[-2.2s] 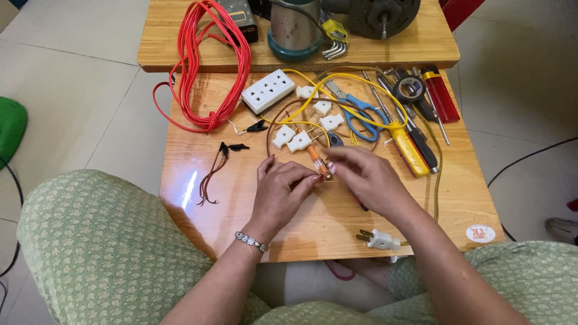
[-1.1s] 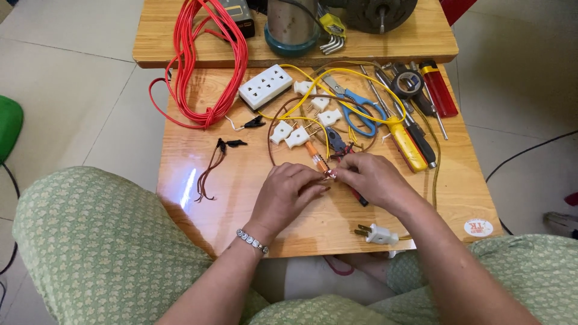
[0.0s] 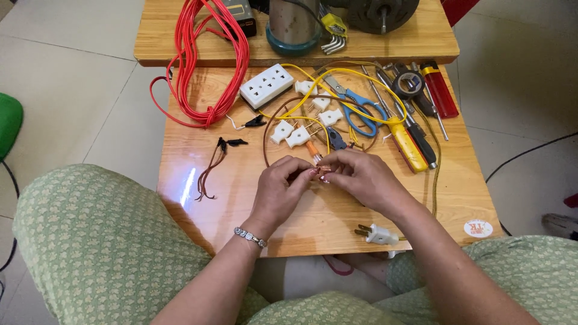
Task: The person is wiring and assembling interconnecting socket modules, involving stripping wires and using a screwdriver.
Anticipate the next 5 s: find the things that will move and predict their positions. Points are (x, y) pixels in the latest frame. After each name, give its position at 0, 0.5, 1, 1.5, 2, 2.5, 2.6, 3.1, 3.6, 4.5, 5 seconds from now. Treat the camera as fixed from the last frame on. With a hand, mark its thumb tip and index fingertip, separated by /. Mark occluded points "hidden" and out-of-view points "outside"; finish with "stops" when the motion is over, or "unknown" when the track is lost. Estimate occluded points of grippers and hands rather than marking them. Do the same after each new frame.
right hand: (326, 180)/(321, 164) (330, 171)/(322, 167) (330, 168)/(332, 180) (326, 172)/(320, 154) (330, 168)/(330, 170) (329, 168)/(326, 171) (325, 169)/(325, 167) (323, 169)/(326, 168) (327, 166)/(328, 179) (327, 166)/(322, 166) (331, 165)/(332, 179)

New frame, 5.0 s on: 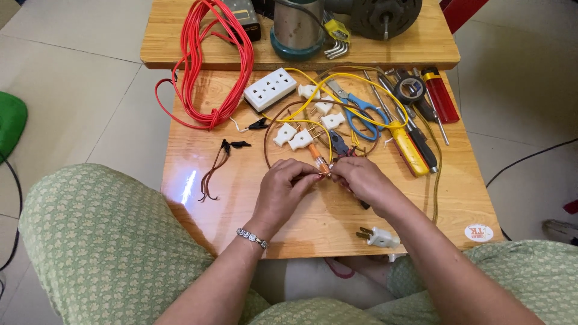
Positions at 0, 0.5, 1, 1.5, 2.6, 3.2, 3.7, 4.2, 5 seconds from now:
right hand: (334, 168)/(334, 182) (328, 168)/(328, 167) (335, 172)/(336, 183) (329, 170)/(326, 168) (329, 174)/(332, 176) (330, 165)/(333, 187) (333, 171)/(337, 184) (334, 163)/(327, 150) (332, 169)/(333, 185)

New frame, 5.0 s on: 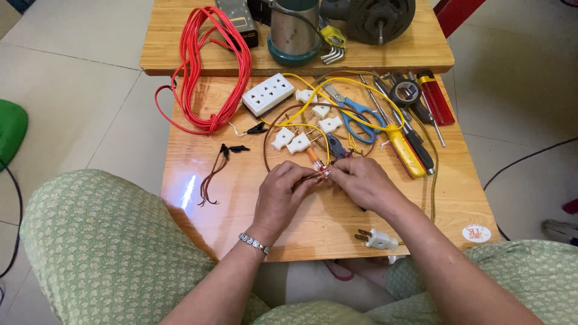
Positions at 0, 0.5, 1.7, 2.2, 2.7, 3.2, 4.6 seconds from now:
white three-outlet socket block: (267, 94) (267, 94) (267, 94) (267, 94) (267, 94) (267, 94) (279, 91)
brown wire: (267, 133) (265, 134) (264, 135) (265, 133) (264, 133) (267, 134) (288, 117)
left hand: (317, 182)/(316, 177) (315, 179)/(313, 173) (315, 179)/(314, 171) (313, 178)/(314, 173) (314, 178)/(313, 173) (314, 180)/(314, 175) (277, 113)/(250, 84)
right hand: (330, 173)/(331, 188) (331, 172)/(330, 167) (330, 176)/(326, 178) (330, 173)/(327, 181) (327, 170)/(327, 178) (327, 169)/(330, 181) (355, 157)/(349, 157)

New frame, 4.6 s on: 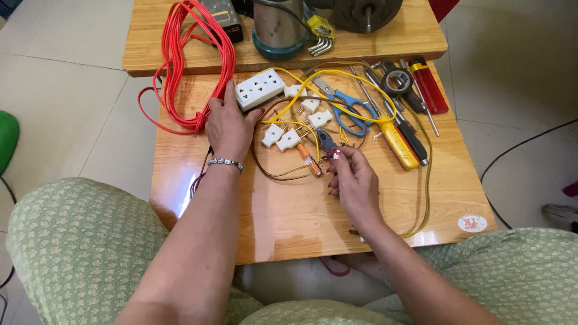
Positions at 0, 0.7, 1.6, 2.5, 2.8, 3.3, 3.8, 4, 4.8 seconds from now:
white three-outlet socket block: (260, 88) (265, 99) (304, 160) (264, 155) (259, 154) (250, 153) (253, 137) (258, 137) (262, 139)
orange tester screwdriver: (306, 156) (306, 156) (306, 156) (306, 156) (306, 156) (302, 155) (340, 184) (339, 183) (303, 154)
left hand: (260, 112)/(230, 83) (248, 112)/(259, 113) (298, 185)/(280, 142) (255, 160)/(268, 154) (245, 156)/(260, 152) (229, 152)/(257, 148) (231, 135)/(252, 129) (245, 141)/(262, 132) (233, 136)/(259, 137)
right hand: (339, 154)/(333, 153) (333, 153)/(329, 154) (321, 151)/(328, 145) (368, 170)/(367, 166) (349, 171)/(356, 164) (308, 176)/(320, 168) (365, 195)/(359, 186) (371, 200)/(355, 193) (319, 167)/(310, 159)

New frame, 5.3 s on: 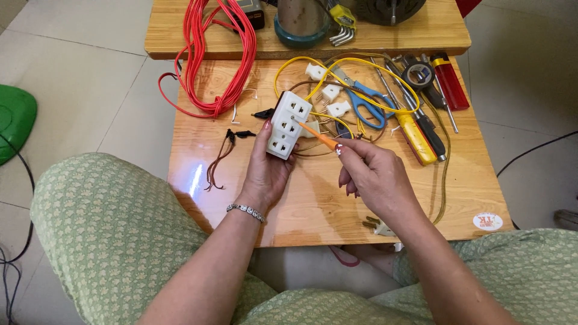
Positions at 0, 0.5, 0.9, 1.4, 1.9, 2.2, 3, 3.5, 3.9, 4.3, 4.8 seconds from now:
white three-outlet socket block: (288, 125) (289, 125) (297, 128) (297, 127) (300, 129) stops
orange tester screwdriver: (326, 140) (328, 140) (335, 141) (337, 142) (343, 141) (339, 140) (335, 141) (342, 144) (340, 139) (338, 141) (348, 141)
left hand: (265, 121)/(278, 119) (271, 124)/(281, 121) (286, 127)/(292, 127) (287, 128)/(294, 129) (291, 130)/(296, 131) (291, 130)/(296, 130) (289, 130)/(294, 132) (296, 133)/(299, 129) stops
right hand: (343, 153)/(333, 146) (345, 154)/(336, 145) (352, 151)/(343, 145) (350, 142)/(339, 152) (349, 137)/(358, 159) (352, 141)/(358, 161) (346, 151)/(341, 149) (352, 147)/(340, 158) (346, 148)/(349, 144) (345, 148)/(345, 161) (348, 146)/(349, 139)

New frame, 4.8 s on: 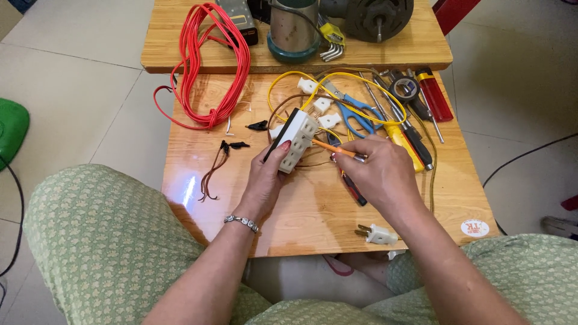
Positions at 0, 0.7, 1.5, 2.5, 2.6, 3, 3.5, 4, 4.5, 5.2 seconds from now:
orange tester screwdriver: (340, 151) (333, 150) (329, 152) (334, 151) (328, 150) (327, 149) (330, 150) (332, 151) (337, 156) (338, 150)
right hand: (340, 156)/(342, 149) (339, 158)/(338, 149) (338, 163)/(339, 175) (332, 162)/(336, 163) (336, 160)/(334, 170) (334, 158)/(332, 168) (335, 157)/(333, 168) (338, 155)/(330, 166) (341, 154)/(332, 169) (335, 160)/(337, 153)

